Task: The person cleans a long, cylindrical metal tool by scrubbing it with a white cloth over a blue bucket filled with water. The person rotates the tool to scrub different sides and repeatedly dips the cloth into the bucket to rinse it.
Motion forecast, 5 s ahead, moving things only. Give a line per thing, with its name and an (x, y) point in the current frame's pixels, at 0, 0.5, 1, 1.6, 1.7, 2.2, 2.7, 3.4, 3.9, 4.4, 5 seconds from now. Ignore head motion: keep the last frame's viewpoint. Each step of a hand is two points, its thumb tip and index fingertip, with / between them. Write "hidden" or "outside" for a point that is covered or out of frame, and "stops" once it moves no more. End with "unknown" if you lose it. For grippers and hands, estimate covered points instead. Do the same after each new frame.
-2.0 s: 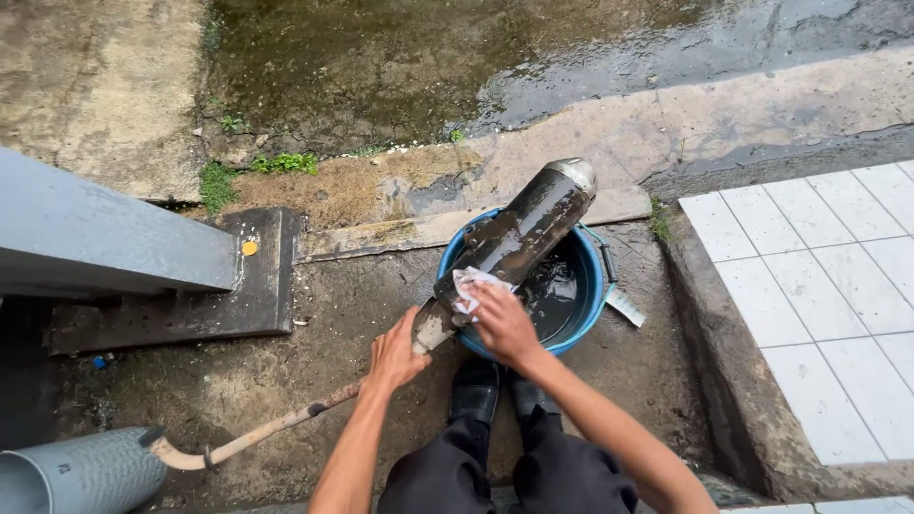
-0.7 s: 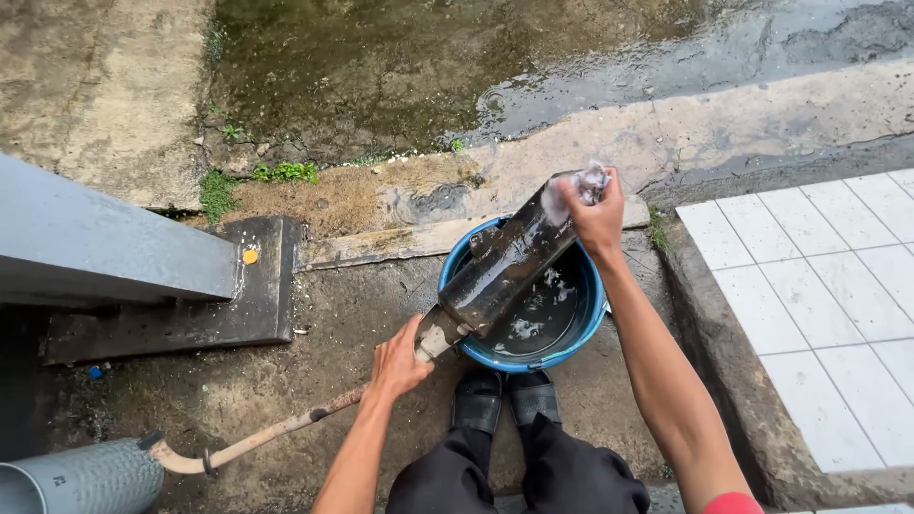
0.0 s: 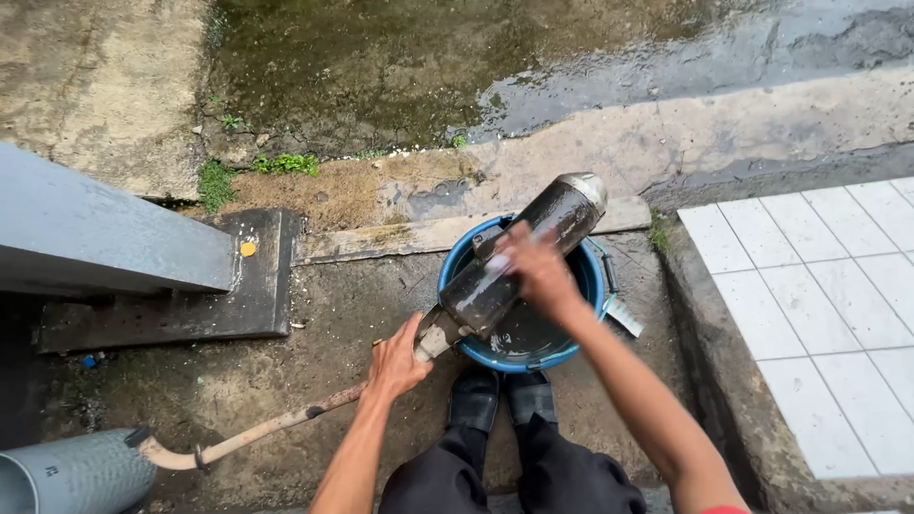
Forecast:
metal exhaust pipe with black muffler: (460, 303) (459, 306) (463, 307) (463, 308) (464, 306) (464, 308) (453, 318) (419, 320) stops
white cloth: (498, 263) (490, 286) (511, 246) (549, 217) (505, 253) (563, 181) (554, 195) (539, 217) (555, 215) (564, 216) (553, 209)
left hand: (425, 365)/(420, 314) (424, 365)/(420, 316) (430, 363)/(425, 315) (427, 360)/(423, 316) (427, 362)/(422, 315) (425, 361)/(423, 316) (406, 365)/(408, 319) (355, 359)/(373, 320) (361, 355)/(375, 321) stops
right hand: (518, 257)/(495, 252) (506, 284)/(477, 277) (530, 246)/(503, 232) (559, 225)/(548, 209) (512, 259)/(502, 239) (564, 186)/(555, 169) (536, 315)/(541, 296) (540, 233)/(531, 217) (565, 212)/(552, 217) (577, 203)/(572, 206) (559, 213)/(556, 207)

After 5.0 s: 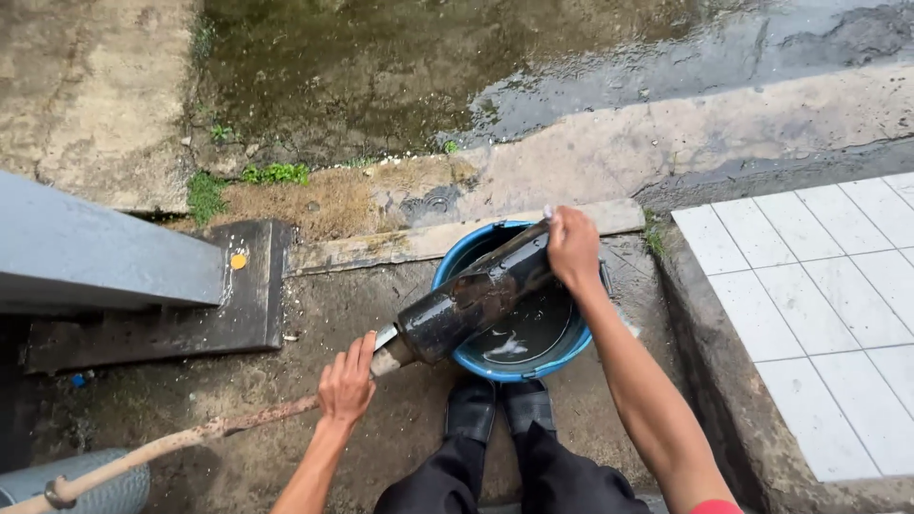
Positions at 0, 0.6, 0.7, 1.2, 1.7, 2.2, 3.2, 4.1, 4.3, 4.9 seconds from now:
metal exhaust pipe with black muffler: (417, 333) (414, 333) (415, 332) (417, 334) (419, 333) (421, 339) (420, 352) (415, 348) (410, 342) (408, 331)
white cloth: (548, 214) (552, 221) (528, 242) (545, 233) (497, 257) (507, 272) (459, 304) (522, 245) stops
left hand: (361, 375)/(369, 334) (352, 365)/(368, 333) (361, 366)/(368, 333) (360, 374)/(369, 334) (359, 371)/(371, 337) (351, 399)/(323, 377) (351, 415)/(309, 430) (356, 417)/(335, 385) (387, 400)/(351, 369) (504, 321)/(472, 256)
right hand: (555, 218)/(552, 212) (559, 229)/(552, 214) (533, 252)/(526, 235) (551, 234)/(545, 229) (495, 255)/(497, 250) (518, 276)/(507, 269) (475, 314)/(454, 304) (540, 255)/(520, 243) (534, 248)/(517, 235) (517, 248)/(515, 236)

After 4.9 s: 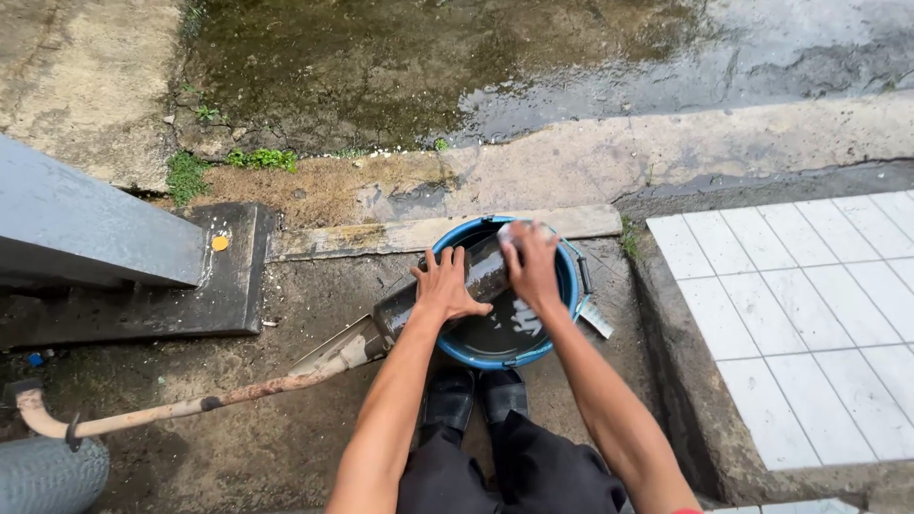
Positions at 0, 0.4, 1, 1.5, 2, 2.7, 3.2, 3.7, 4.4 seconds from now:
metal exhaust pipe with black muffler: (394, 318) (391, 317) (381, 313) (375, 311) (372, 310) (372, 303) stops
white cloth: (507, 234) (514, 229) (520, 242) (471, 278) (493, 280) (525, 283) (493, 262) (518, 262) (488, 283)
left hand: (488, 312)/(461, 250) (491, 314)/(462, 255) (467, 333)/(439, 262) (457, 321)/(439, 261) stops
right hand: (505, 243)/(503, 231) (533, 235)/(515, 229) (537, 248)/(518, 244) (483, 286)/(463, 281) (509, 323)/(519, 313) (520, 299)/(520, 283) (506, 273)/(483, 263) (534, 276)/(510, 261) (513, 293)/(487, 286)

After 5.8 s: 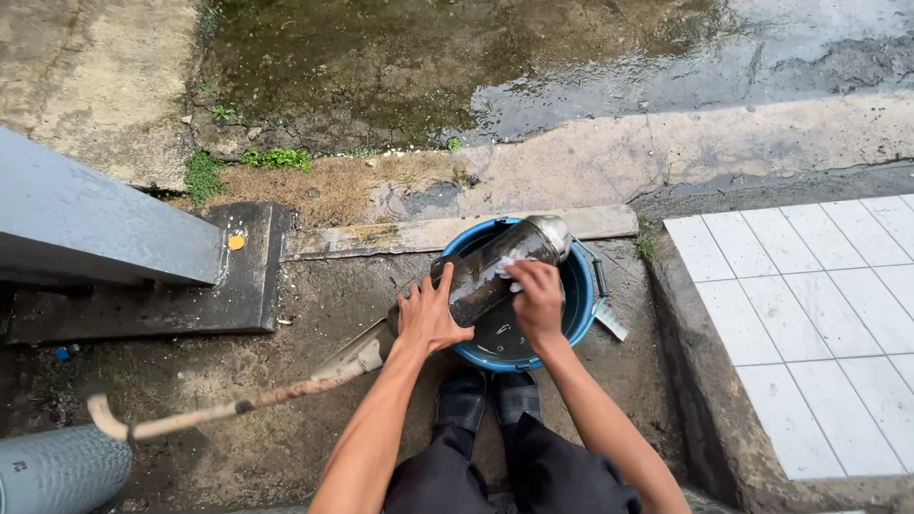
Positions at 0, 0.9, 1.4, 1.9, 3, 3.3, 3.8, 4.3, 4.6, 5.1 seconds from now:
white cloth: (508, 271) (564, 217) (546, 216) (540, 226) (567, 269) (542, 225) (536, 229) (543, 231) (554, 230) (564, 247)
left hand: (473, 334)/(448, 265) (474, 332)/(458, 268) (477, 332)/(455, 266) (485, 329)/(470, 262) stops
right hand: (527, 287)/(506, 268) (561, 212)/(555, 208) (548, 226)/(545, 202) (551, 239)/(538, 224) (551, 277)/(563, 276) (551, 234)/(547, 219) (544, 240)/(539, 231) (546, 238)/(543, 235) (554, 230)/(553, 226) (567, 253)/(565, 249)

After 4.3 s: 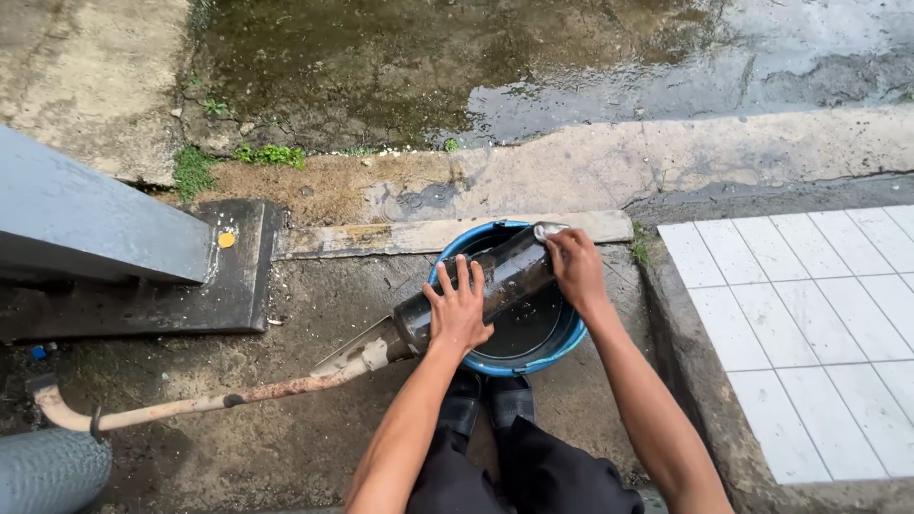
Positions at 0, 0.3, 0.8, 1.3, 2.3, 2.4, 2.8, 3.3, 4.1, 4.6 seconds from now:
white cloth: (546, 236) (556, 235) (567, 252) (546, 223) (569, 239) (553, 222) (519, 245) (562, 238) (577, 235) hidden
right hand: (548, 243)/(545, 240) (556, 235)/(555, 231) (569, 258)/(567, 254) (548, 225)/(544, 224) (564, 252)/(571, 234) (555, 225)/(554, 219) (525, 264)/(518, 246) (561, 238)/(561, 237) (575, 229)/(572, 232) (577, 233)/(578, 231)

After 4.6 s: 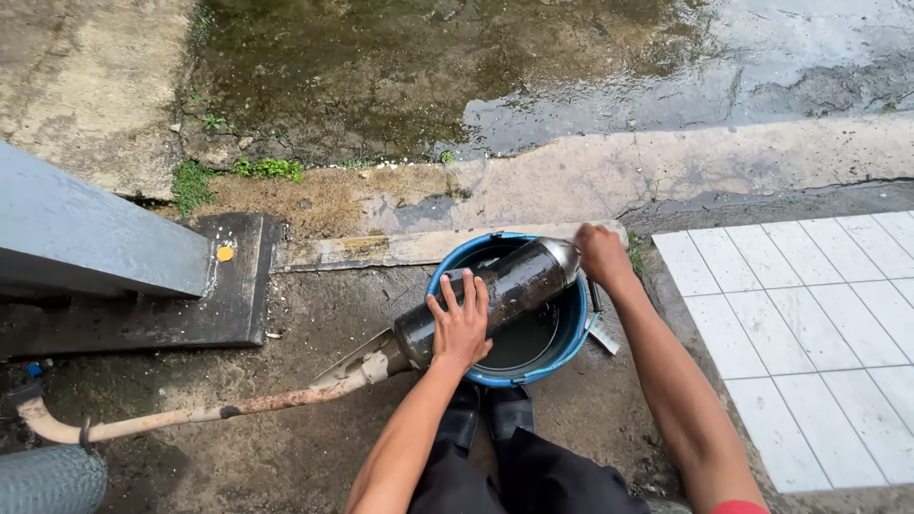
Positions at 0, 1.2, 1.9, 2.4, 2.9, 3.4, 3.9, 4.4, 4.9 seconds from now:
white cloth: hidden hidden (524, 254) (488, 274) (485, 274) (494, 272) (492, 293) (511, 301) (532, 311)
right hand: (574, 246)/(575, 244) (556, 244)/(552, 241) (538, 271)/(523, 256) (507, 286)/(498, 283) (501, 278)/(493, 277) (513, 273)/(505, 272) (507, 307)/(502, 300) (510, 345)/(514, 345) (532, 325)/(528, 310)

